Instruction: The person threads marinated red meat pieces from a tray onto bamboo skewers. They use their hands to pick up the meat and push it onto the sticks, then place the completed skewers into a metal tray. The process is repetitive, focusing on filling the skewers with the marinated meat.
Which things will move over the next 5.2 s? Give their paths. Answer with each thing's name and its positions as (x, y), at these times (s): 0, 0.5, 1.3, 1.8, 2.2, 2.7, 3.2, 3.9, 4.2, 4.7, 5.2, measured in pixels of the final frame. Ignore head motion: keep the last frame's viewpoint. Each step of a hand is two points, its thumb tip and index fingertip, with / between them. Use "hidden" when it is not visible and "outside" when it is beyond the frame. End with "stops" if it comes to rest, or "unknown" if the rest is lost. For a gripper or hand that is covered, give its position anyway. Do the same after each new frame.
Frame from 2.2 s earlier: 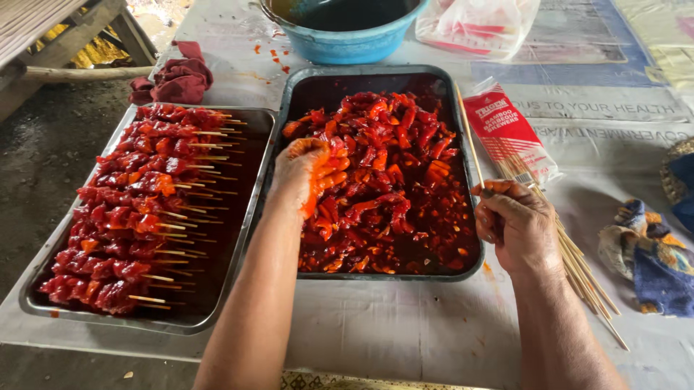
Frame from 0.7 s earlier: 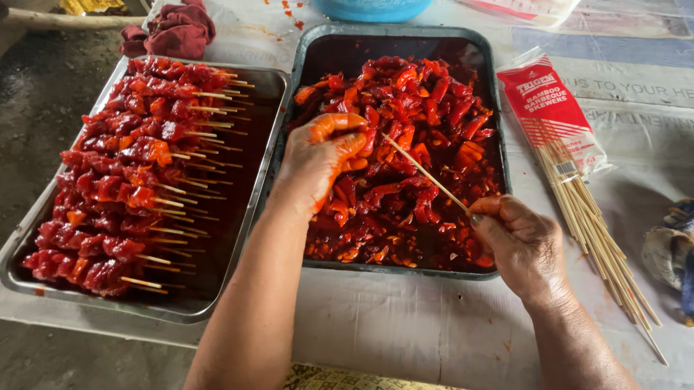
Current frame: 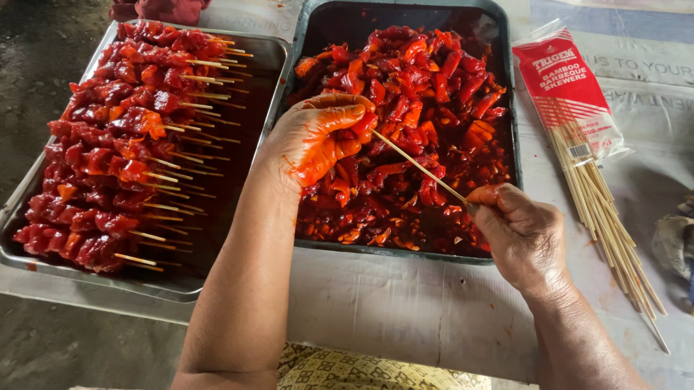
bamboo skewer: (422, 169) (423, 169) (439, 163) (433, 164) (423, 165) (420, 166) (414, 169) (411, 169) (431, 144) (449, 130) (514, 96)
red marinated meat piece: (364, 125) (372, 127) (390, 113) (389, 115) (378, 121) (378, 122) (383, 119) (397, 128) (445, 159) (475, 175) (520, 142)
left hand: (356, 108)/(364, 105) (368, 116)/(372, 108) (361, 93)/(361, 94) (345, 80)/(376, 99) (354, 96)/(369, 91) (362, 93)/(378, 96) (364, 98)/(382, 98) (381, 105)/(399, 108) (428, 133)/(449, 145) (478, 160)/(482, 168) (332, 133)/(313, 144)
right hand: (476, 209)/(471, 202) (478, 210)/(472, 206) (479, 199)/(473, 197) (475, 202)/(469, 198) (469, 207)/(463, 201) (463, 209)/(458, 204) (452, 212)/(444, 208) (444, 215)/(434, 212) (459, 205)/(456, 197) (484, 200)/(480, 191) (534, 169)/(531, 167)

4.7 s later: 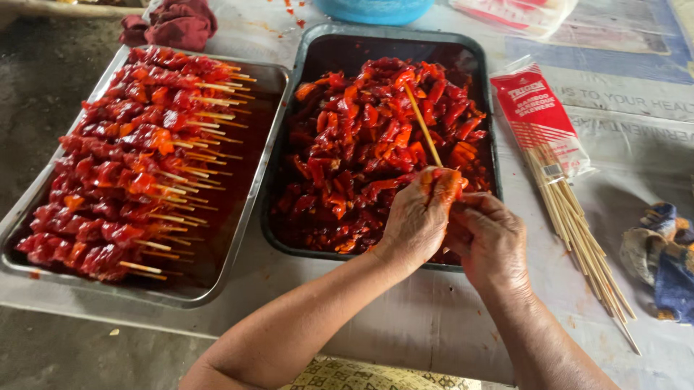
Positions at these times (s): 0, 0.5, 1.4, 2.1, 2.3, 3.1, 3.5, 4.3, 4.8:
bamboo skewer: (432, 149) (487, 120) (405, 174) (400, 175) (397, 178) (434, 174) (458, 156) (417, 174) (395, 185)
red marinated meat piece: (455, 190) (495, 160) (425, 202) (425, 204) (420, 203) (450, 189) (474, 178) (438, 201) (420, 207)
left hand: (458, 176)/(462, 183) (325, 152)/(307, 163) (326, 116)/(331, 113) (330, 109)/(330, 107) (335, 113)/(344, 116) (348, 140)/(353, 124) (315, 144)/(311, 133) (330, 110)/(341, 112) (339, 117)/(341, 107)
right hand: (465, 213)/(461, 205) (508, 184)/(505, 182) (454, 217)/(446, 214) (452, 217)/(446, 218) (448, 217)/(441, 216) (469, 204)/(467, 203) (496, 193)/(494, 189) (467, 216)/(462, 215) (447, 222)/(438, 221)

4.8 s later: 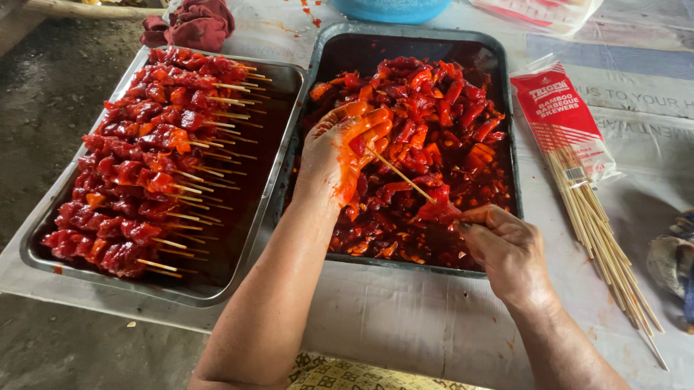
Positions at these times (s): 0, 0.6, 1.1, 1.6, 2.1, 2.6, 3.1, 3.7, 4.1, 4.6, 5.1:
bamboo skewer: (413, 185) (417, 183) (415, 183) (417, 183) (415, 179) (419, 182) (435, 157) (529, 118) (528, 114) (463, 155) (419, 179)
red marinated meat piece: (439, 209) (444, 208) (442, 208) (442, 208) (438, 207) (438, 208) (459, 201) (536, 158) (534, 157) (478, 185) (444, 206)
red marinated meat piece: (361, 142) (357, 138) (362, 139) (368, 139) (377, 140) (387, 141) (450, 181) (532, 129) (530, 127) (467, 161) (427, 187)
left hand: (359, 115)/(360, 104) (351, 106)/(351, 95) (351, 100)/(362, 95) (361, 103)/(371, 97) (372, 109)/(386, 109) (376, 112)/(396, 126) (453, 157)/(470, 168) (391, 184)/(398, 186) (387, 175)/(383, 171) (361, 123)/(365, 118) (352, 107)/(359, 107)
right hand: (467, 225)/(457, 223) (472, 225)/(465, 225) (472, 225)/(463, 226) (473, 227)/(464, 223) (468, 229)/(459, 223) (466, 230)/(457, 226) (476, 217)/(474, 215) (552, 183)/(550, 183) (551, 184)/(552, 182) (506, 211)/(503, 204) (470, 222)/(464, 223)

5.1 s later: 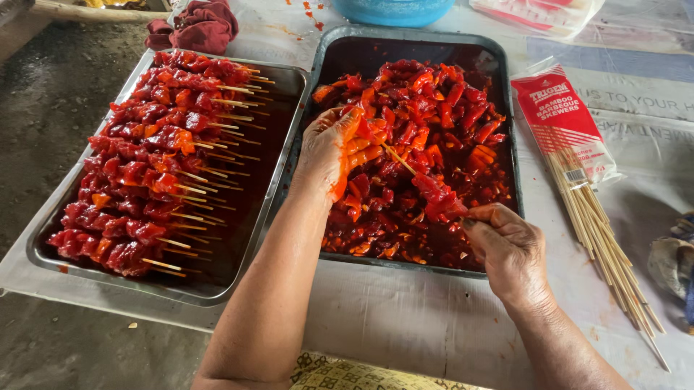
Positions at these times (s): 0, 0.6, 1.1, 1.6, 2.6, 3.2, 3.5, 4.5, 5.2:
bamboo skewer: (421, 180) (419, 180) (419, 177) (417, 173) (433, 156) (446, 150) (435, 162) (489, 134) (487, 131)
red marinated meat piece: (445, 207) (444, 207) (442, 205) (440, 205) (452, 188) (465, 184) (460, 189) (508, 168) (507, 165)
red marinated meat piece: (428, 187) (428, 187) (426, 185) (426, 184) (444, 171) (457, 165) (447, 174) (497, 145) (496, 143)
red marinated meat piece: (363, 117) (371, 127) (374, 124) (385, 126) (428, 145) (440, 141) (426, 153) (481, 125) (481, 121)
left hand: (355, 109)/(361, 109) (365, 113)/(369, 109) (369, 114)/(376, 110) (375, 117)/(386, 118) (432, 156)/(441, 137) (435, 176)/(444, 166) (431, 178)/(431, 166) (430, 178)/(427, 173) (422, 178)/(420, 175)
right hand: (471, 222)/(465, 223) (468, 222)/(461, 223) (466, 223)/(462, 224) (466, 224)/(458, 221) (474, 209)/(473, 204) (489, 204)/(487, 200) (481, 203)/(479, 204) (531, 188)/(527, 184) (533, 189)/(527, 182)

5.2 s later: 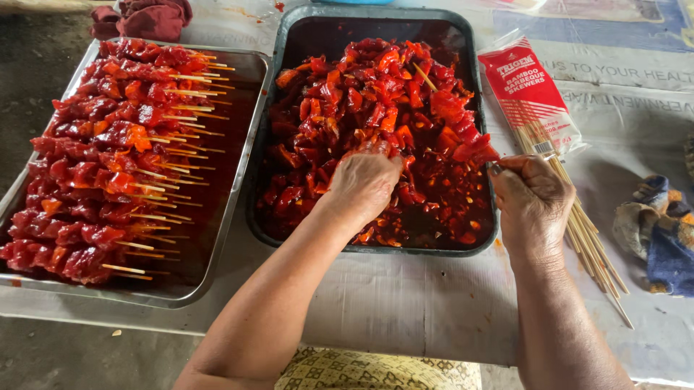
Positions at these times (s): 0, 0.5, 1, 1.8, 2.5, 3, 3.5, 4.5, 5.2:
bamboo skewer: (453, 116) (437, 130) (409, 142) (396, 159) (395, 156) (400, 159) (389, 168) (391, 164) (389, 161)
red marinated meat piece: (475, 149) (457, 163) (436, 174) (427, 185) (426, 183) (434, 183) (415, 193) stops
red marinated meat piece: (463, 128) (444, 140) (420, 154) (409, 169) (409, 168) (415, 170) (399, 173) stops
red marinated meat piece: (447, 106) (429, 120) (403, 134) (388, 152) (388, 150) (392, 154) (378, 158) (385, 155) (383, 153)
red marinated meat piece: hidden (334, 108) (304, 96) (331, 88) (331, 87) (340, 94) (337, 105) (345, 124) (349, 126)
left hand: (394, 167)/(392, 164) (336, 110)/(343, 104) (318, 99)/(315, 90) (336, 104)/(334, 79) (337, 99)/(330, 73) (349, 109)/(341, 80) (337, 107)/(340, 92) (324, 98)/(326, 86) (333, 99)/(343, 91)
right hand: (501, 172)/(495, 166) (484, 185)/(480, 180) (463, 193)/(460, 188) (453, 199)/(450, 198) (450, 199)/(446, 195) (461, 200)/(459, 194) (440, 203)/(432, 200) (450, 206)/(447, 200) (445, 209)/(441, 201)

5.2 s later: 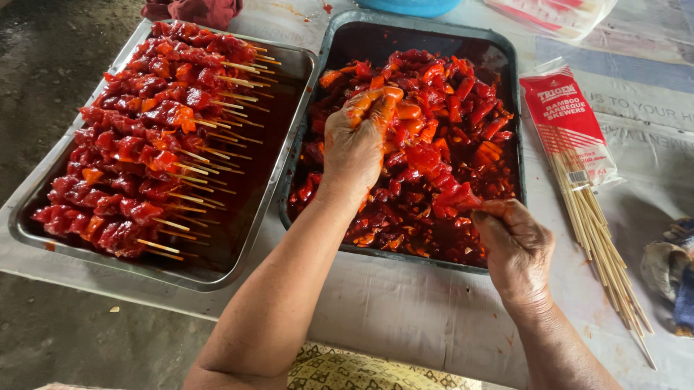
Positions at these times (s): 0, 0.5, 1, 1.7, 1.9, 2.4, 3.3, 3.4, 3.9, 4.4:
bamboo skewer: (429, 167) (431, 165) (438, 165) (499, 124) (522, 115) (533, 117) (446, 164) (438, 166) (429, 173) (428, 170)
red marinated meat piece: (455, 199) (452, 200) (450, 195) (509, 161) (527, 158) (538, 158) (465, 192) (457, 193) (451, 198) (451, 197)
red marinated meat piece: (440, 178) (439, 178) (442, 175) (505, 137) (526, 134) (537, 135) (455, 171) (445, 174) (437, 179) (436, 177)
red marinated meat piece: (424, 158) (424, 157) (433, 156) (499, 115) (522, 109) (531, 108) (438, 153) (430, 155) (420, 161) (420, 160)
red marinated meat piece: (399, 128) (408, 127) (426, 131) (492, 90) (516, 81) (526, 80) (424, 133) (415, 138) (406, 145) (404, 144)
red marinated meat piece: hidden hidden hidden hidden hidden hidden (369, 110) (367, 115) (380, 121) (380, 123)
left hand: (388, 100)/(398, 94) (395, 103)/(414, 111) (419, 111)/(437, 117) (371, 115)/(371, 96) (336, 118)/(349, 110) (339, 161)/(340, 167) (362, 96)/(364, 86) (364, 93)/(367, 89) (377, 100)/(381, 99) (382, 110)/(385, 101)
right hand: (481, 219)/(478, 211) (476, 221)/(473, 216) (473, 217)/(465, 215) (528, 194)/(523, 191) (546, 194)/(544, 187) (555, 193)/(550, 192) (493, 215)/(489, 214) (487, 216)/(484, 216) (479, 214)/(476, 216) (478, 213)/(472, 212)

